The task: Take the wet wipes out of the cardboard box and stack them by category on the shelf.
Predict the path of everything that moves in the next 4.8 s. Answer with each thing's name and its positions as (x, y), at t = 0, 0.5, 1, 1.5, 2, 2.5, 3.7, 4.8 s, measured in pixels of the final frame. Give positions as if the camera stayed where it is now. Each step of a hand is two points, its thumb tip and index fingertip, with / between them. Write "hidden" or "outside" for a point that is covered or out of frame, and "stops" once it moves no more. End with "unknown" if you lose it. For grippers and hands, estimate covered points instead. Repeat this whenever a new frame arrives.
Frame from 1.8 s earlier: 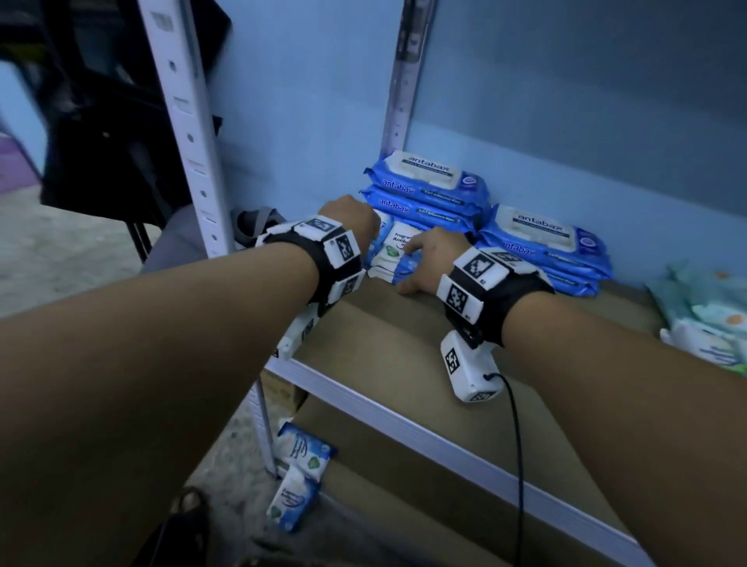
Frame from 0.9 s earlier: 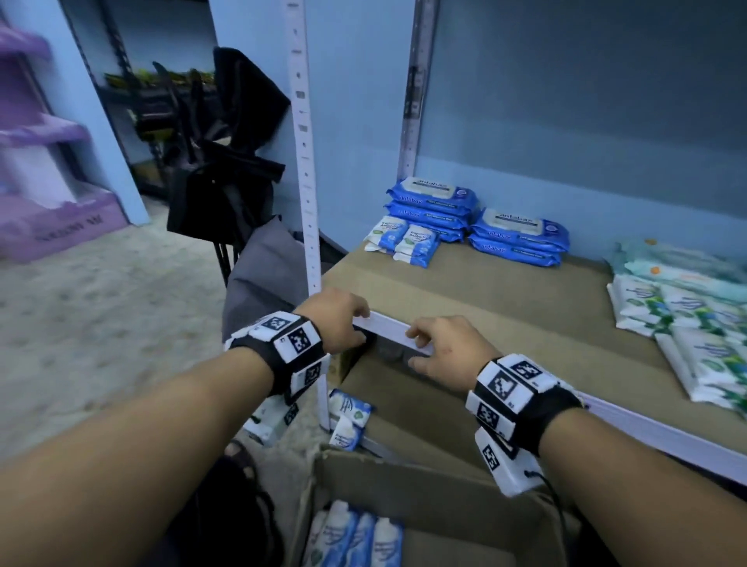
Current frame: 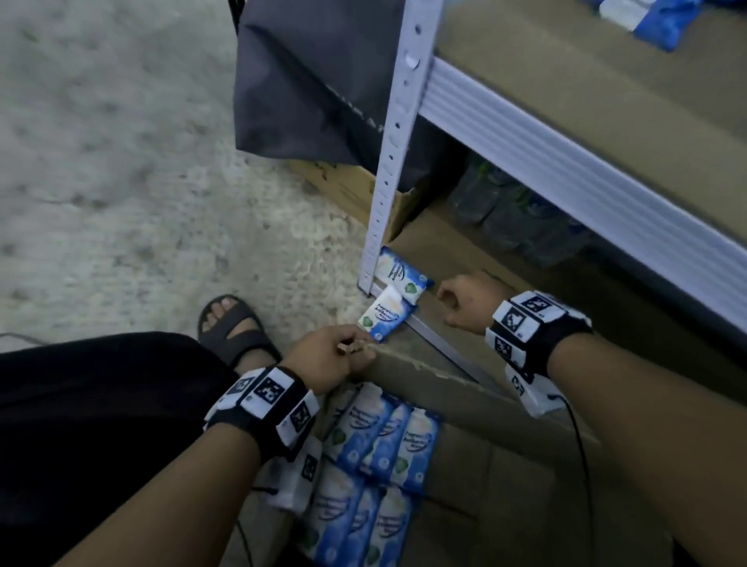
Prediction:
blue and white wipe packs: (392, 297) (382, 308) (403, 316) (413, 270) (401, 278) (404, 275) (503, 288) outside
left hand: (376, 352)/(374, 349) (377, 361)/(369, 358) (378, 357)/(370, 357) (377, 353)/(371, 353) (377, 353)/(373, 351) (377, 353)/(374, 351) (415, 294)/(411, 280) outside/(729, 178)
right hand: (443, 317)/(439, 300) (387, 308)/(411, 297) (417, 313)/(421, 298) (416, 252)/(402, 240) (411, 269)/(403, 258) (408, 271)/(422, 253) (495, 305)/(532, 271) outside

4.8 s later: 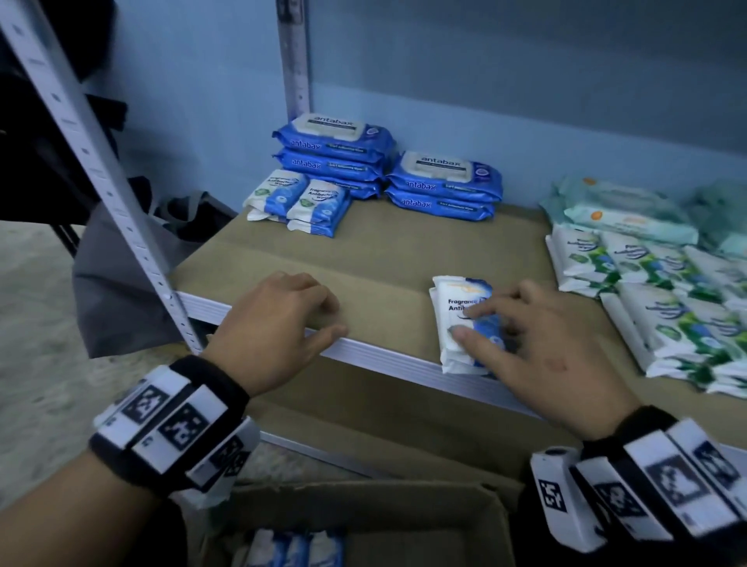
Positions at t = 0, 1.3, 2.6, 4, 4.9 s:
blue and white wipe packs: (466, 324) (373, 247) (359, 213) stops
blue and white wipe packs: (296, 549) (296, 549) (296, 549) (296, 549) outside
blue and white wipe packs: (326, 549) (326, 549) (326, 549) (326, 549) outside
left hand: (348, 328)/(335, 313) (279, 307)/(282, 291) (278, 307)/(281, 291) outside/(267, 561) outside/(267, 564)
right hand: (459, 328)/(466, 314) (369, 279)/(378, 250) (341, 263)/(364, 202) outside outside

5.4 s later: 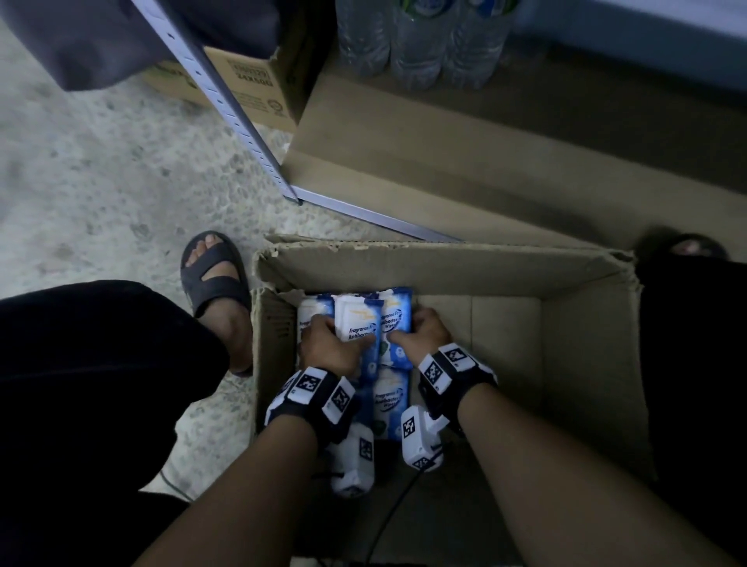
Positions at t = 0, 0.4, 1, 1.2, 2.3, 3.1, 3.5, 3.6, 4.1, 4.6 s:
blue and white wipe packs: (357, 327) (347, 335) (280, 217) (191, 48) outside outside outside outside hidden outside
blue and white wipe packs: (394, 325) (414, 325) (429, 258) (466, 126) outside hidden hidden hidden hidden hidden
left hand: (372, 336)/(341, 332) (357, 336)/(323, 331) (302, 193)/(253, 173) outside unknown
right hand: (389, 333)/(404, 319) (411, 325)/(430, 318) (425, 244)/(446, 217) (472, 122)/(498, 37) unknown

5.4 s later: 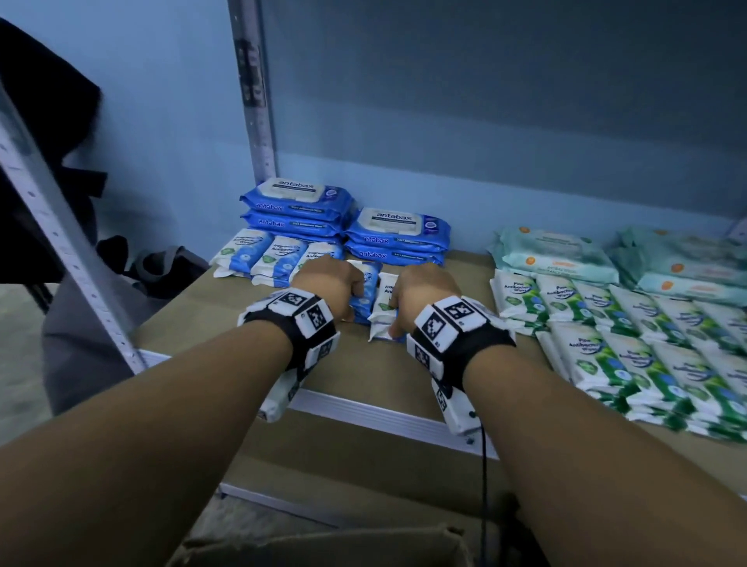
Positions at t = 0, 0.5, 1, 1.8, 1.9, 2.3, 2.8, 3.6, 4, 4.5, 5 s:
blue and white wipe packs: (363, 290) (364, 273) (359, 271) (351, 269) stops
blue and white wipe packs: (385, 306) (384, 277) (387, 273) stops
left hand: (353, 316)/(359, 291) (348, 284)/(356, 272) (355, 294)/(354, 273) (284, 450)/(290, 401) (275, 492)/(278, 446) outside outside outside outside outside outside
right hand: (394, 319)/(398, 303) (393, 275)/(396, 267) (394, 293)/(397, 271) (343, 505)/(330, 476) (330, 555)/(318, 519) outside outside outside outside outside outside

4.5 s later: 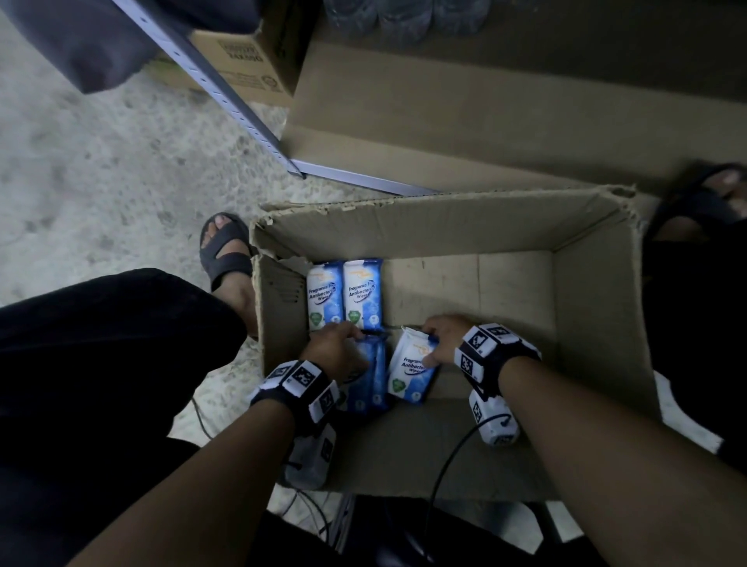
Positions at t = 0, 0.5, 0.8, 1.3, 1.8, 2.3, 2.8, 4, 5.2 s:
blue and white wipe packs: (366, 374) (365, 385) (361, 370) (289, 253) hidden hidden hidden hidden hidden
blue and white wipe packs: (412, 365) (408, 369) (413, 344) (432, 212) hidden outside outside outside outside
left hand: (363, 363)/(362, 342) (380, 379)/(365, 350) (379, 355)/(357, 330) (360, 224)/(320, 169) unknown
right hand: (422, 364)/(425, 336) (408, 369)/(415, 339) (415, 345)/(422, 319) (419, 227)/(444, 176) unknown

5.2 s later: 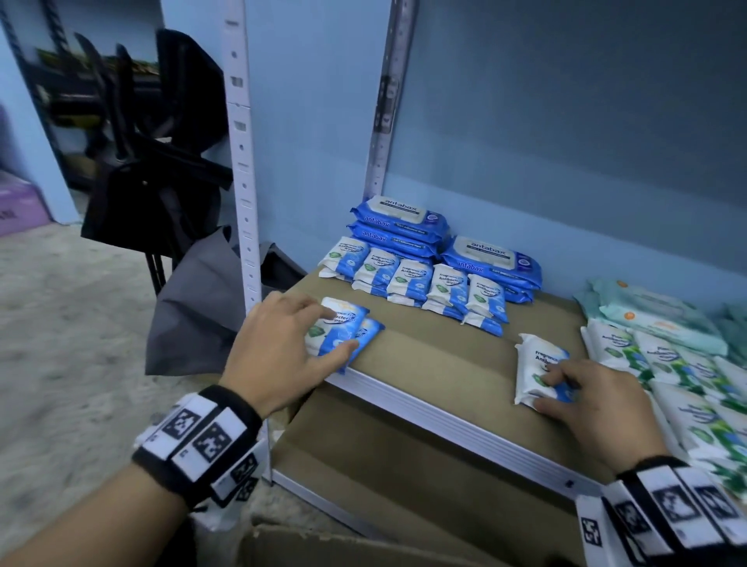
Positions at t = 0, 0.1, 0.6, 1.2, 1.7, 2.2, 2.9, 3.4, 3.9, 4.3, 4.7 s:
blue and white wipe packs: (343, 331) (344, 329) (361, 325) (334, 286) (332, 280) (332, 281) (335, 278) (320, 287) stops
blue and white wipe packs: (542, 372) (541, 372) (535, 358) (528, 333) (523, 319) (526, 307) (526, 307) (526, 307) (526, 307) (526, 307) hidden
left hand: (357, 344)/(336, 318) (361, 344)/(332, 316) (355, 352)/(352, 324) (328, 301)/(324, 288) (323, 303)/(322, 287) (334, 290)/(326, 283) (337, 289)/(326, 276) (352, 326)/(345, 300) (289, 474)/(290, 433) outside/(231, 564) outside
right hand: (532, 410)/(547, 393) (533, 412)/(547, 394) (527, 391)/(538, 371) (520, 356)/(527, 339) (516, 340)/(520, 327) (460, 320)/(464, 292) (420, 316)/(420, 284) (435, 347)/(434, 322) (396, 512)/(392, 480) outside outside

